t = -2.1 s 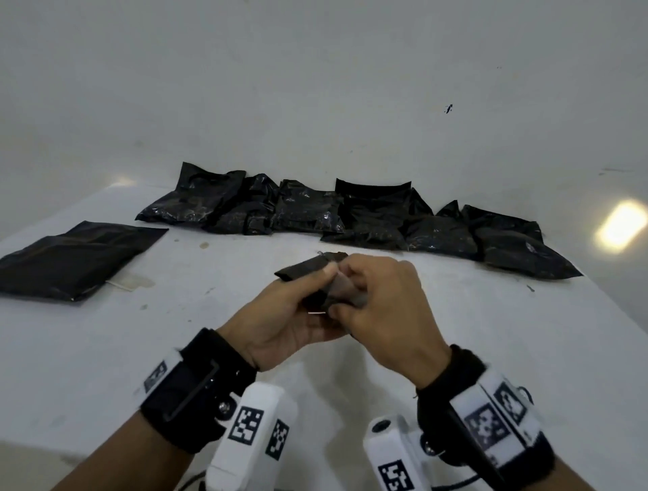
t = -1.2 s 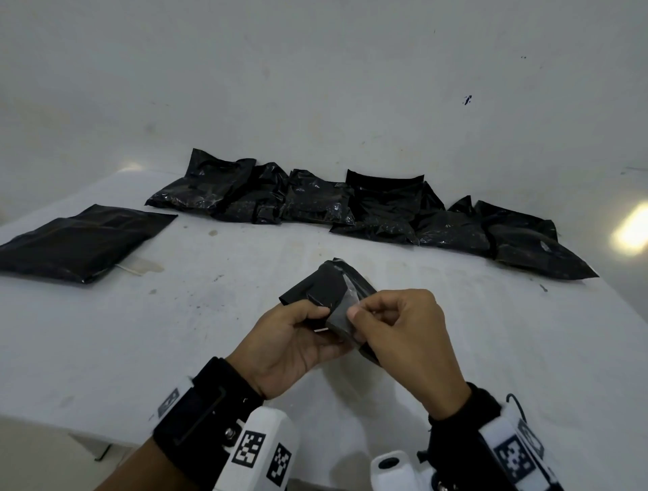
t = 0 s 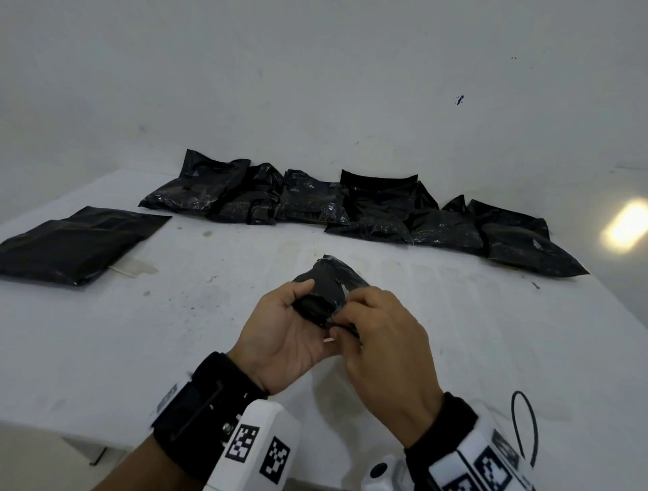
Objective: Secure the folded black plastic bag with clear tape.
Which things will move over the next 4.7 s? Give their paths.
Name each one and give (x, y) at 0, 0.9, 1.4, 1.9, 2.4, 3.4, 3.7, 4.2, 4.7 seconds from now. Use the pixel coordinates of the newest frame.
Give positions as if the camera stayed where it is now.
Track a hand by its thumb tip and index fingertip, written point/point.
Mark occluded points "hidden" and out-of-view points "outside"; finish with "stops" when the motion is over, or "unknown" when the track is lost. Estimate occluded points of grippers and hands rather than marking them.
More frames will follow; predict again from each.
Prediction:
small black plastic bag with tape: (328, 289) (368, 277) (362, 345) (356, 350) (360, 339) (356, 347) (357, 348) (358, 340) (360, 345)
strip of clear tape: (342, 296) (363, 279) (359, 349) (356, 355) (360, 348) (352, 351) (355, 352) (356, 349) (363, 353)
left hand: (315, 283)/(353, 283) (321, 289)/(313, 288) (316, 343)/(303, 341) (323, 329)/(312, 295) (368, 419)/(357, 343) (349, 409)/(313, 322) (336, 380)/(315, 324) (351, 390)/(341, 353) (368, 388)/(351, 339)
right hand: (335, 338)/(333, 330) (417, 267)/(412, 266) (414, 349)/(436, 364) (386, 365)/(399, 322) (355, 430)/(358, 342) (333, 436)/(396, 332) (392, 368)/(393, 334) (366, 387)/(361, 336) (380, 383)/(385, 334)

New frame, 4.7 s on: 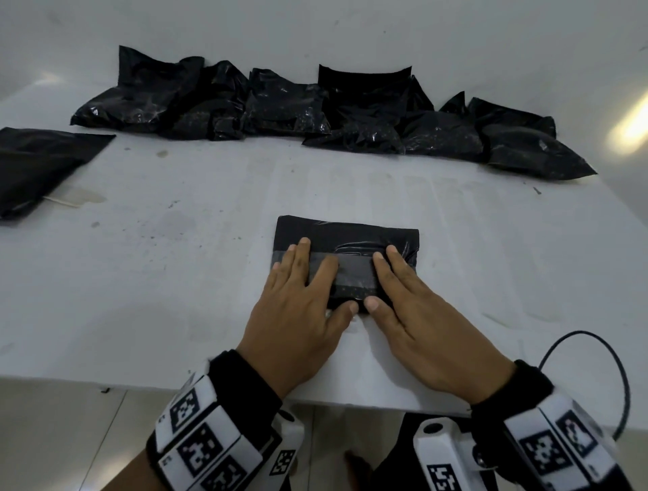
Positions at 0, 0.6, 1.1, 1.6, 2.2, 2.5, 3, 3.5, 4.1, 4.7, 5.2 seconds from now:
left hand: (356, 305)/(337, 258) (359, 302)/(328, 250) (312, 255)/(316, 245) (341, 301)/(319, 249) (340, 301)/(300, 251) (327, 290)/(311, 266) (350, 299)/(331, 250) (335, 286)/(330, 249) (310, 279)/(291, 291) (310, 278)/(288, 290) (364, 316)/(357, 265)
right hand: (369, 299)/(374, 249) (358, 293)/(356, 253) (372, 286)/(367, 270) (371, 284)/(389, 253) (379, 292)/(373, 250) (379, 290)/(380, 249) (354, 297)/(344, 252) (370, 296)/(371, 248) (370, 304)/(385, 248) (378, 292)/(387, 254) (365, 319)/(353, 269)

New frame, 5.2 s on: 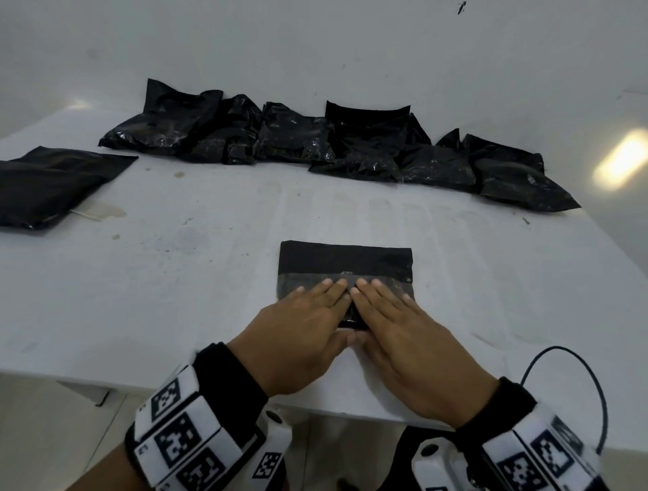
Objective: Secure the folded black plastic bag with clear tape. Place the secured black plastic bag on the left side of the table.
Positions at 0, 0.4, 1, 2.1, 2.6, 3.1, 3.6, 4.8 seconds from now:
small black plastic bag with tape: (346, 277) (347, 282) (351, 271) (331, 188) (318, 215) (298, 209) (261, 206) (62, 38)
strip of clear tape: (346, 282) (345, 289) (388, 292) (260, 148) (392, 219) (372, 186) hidden hidden
left hand: (360, 330)/(355, 284) (346, 324)/(340, 284) (376, 331)/(379, 292) (288, 209)/(297, 177) (282, 204)/(288, 202) (279, 174)/(280, 174) (236, 158)/(261, 209) (115, 99)/(108, 50)
right hand: (360, 332)/(352, 287) (357, 329)/(350, 284) (402, 301)/(387, 256) (380, 216)/(363, 204) (372, 228)/(360, 209) (358, 185)/(334, 200) (318, 177)/(314, 208) (97, 17)/(84, 81)

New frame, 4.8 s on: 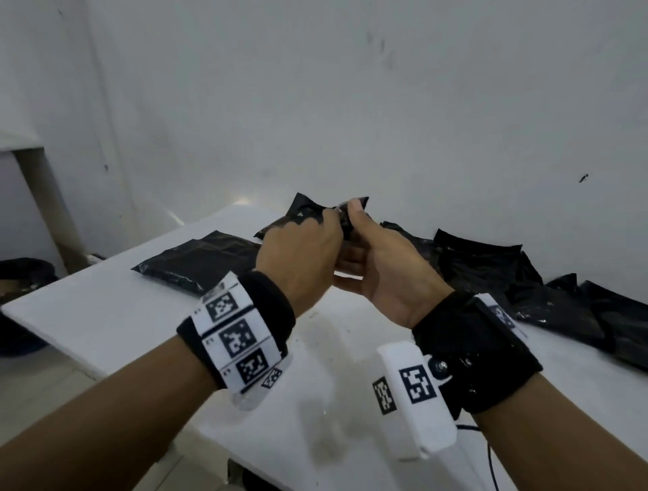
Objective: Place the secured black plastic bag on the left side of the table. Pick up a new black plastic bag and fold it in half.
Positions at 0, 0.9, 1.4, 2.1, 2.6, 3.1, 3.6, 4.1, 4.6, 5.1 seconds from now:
small black plastic bag with tape: (329, 216) (313, 230) (269, 211) (248, 207) (258, 214) (255, 215) (248, 217) stops
flat black plastic bag: (197, 262) (197, 262) (197, 262) (197, 262) (197, 262) (197, 262) (197, 262) (214, 258) (239, 226) (407, 241)
strip of clear tape: hidden (311, 224) (271, 212) (253, 208) (260, 215) (258, 215) stops
left hand: (327, 239)/(330, 208) (255, 216)/(273, 234) (250, 205)/(254, 211) (237, 210)/(240, 213) (256, 207)/(242, 217) (244, 219)/(229, 221) (194, 244)/(180, 246) (187, 264)/(179, 260) (213, 235)/(212, 219) (353, 202)/(359, 204)
right hand: (348, 203)/(318, 230) (351, 203)/(331, 207) (307, 205)/(307, 208) (281, 186)/(284, 190) (277, 216)/(276, 207) (278, 221)/(275, 215) (258, 255)/(264, 258) (246, 256)/(243, 261) (273, 232)/(273, 231) (456, 224)/(444, 214)

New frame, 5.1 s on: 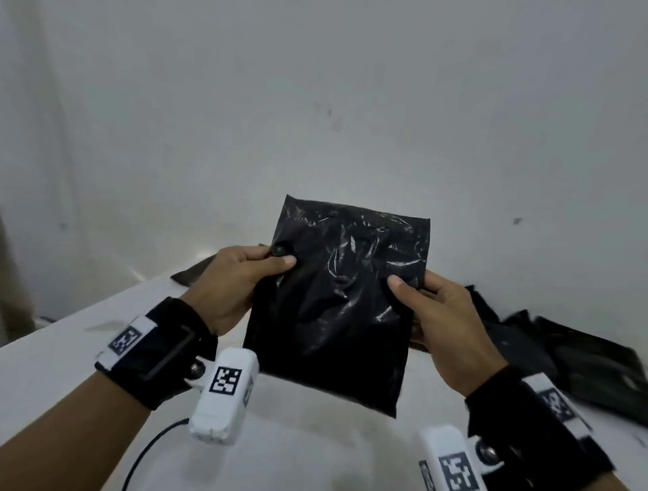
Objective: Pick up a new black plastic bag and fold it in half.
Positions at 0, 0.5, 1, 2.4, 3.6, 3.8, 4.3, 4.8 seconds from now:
flat black plastic bag: (339, 302) (476, 370) (450, 368) (433, 380) (424, 396) (436, 408) (435, 436) (439, 457)
left hand: (292, 262)/(301, 261) (423, 327)/(415, 310) (393, 313)/(400, 305) (399, 345)/(400, 333) (381, 357)/(389, 357) (371, 354)/(390, 346) (365, 373)/(384, 369) (368, 390)/(376, 396)
right hand: (391, 280)/(380, 270) (557, 346)/(543, 343) (537, 356)/(518, 354) (497, 366)/(481, 356) (474, 382)/(471, 370) (494, 393)/(486, 383) (530, 435)/(489, 412) (529, 446)/(508, 431)

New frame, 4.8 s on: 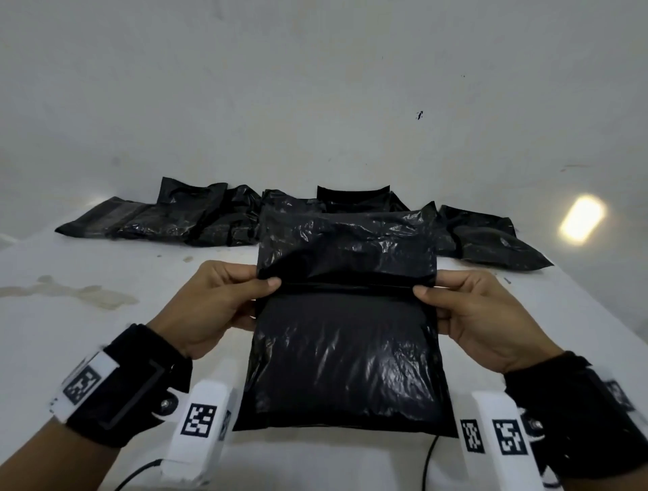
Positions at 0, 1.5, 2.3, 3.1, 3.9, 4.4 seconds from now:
flat black plastic bag: (346, 319) (343, 325) (348, 296) (345, 380) (339, 389) (337, 389)
left hand: (279, 282)/(290, 287) (257, 281)/(276, 279) (297, 295)/(304, 281) (307, 375)/(276, 327) (310, 385)/(325, 329) (305, 386)/(314, 337)
right hand: (415, 292)/(399, 284) (398, 308)/(381, 291) (408, 275)/(390, 267) (388, 374)/(388, 363) (388, 382)/(348, 329) (353, 397)/(356, 340)

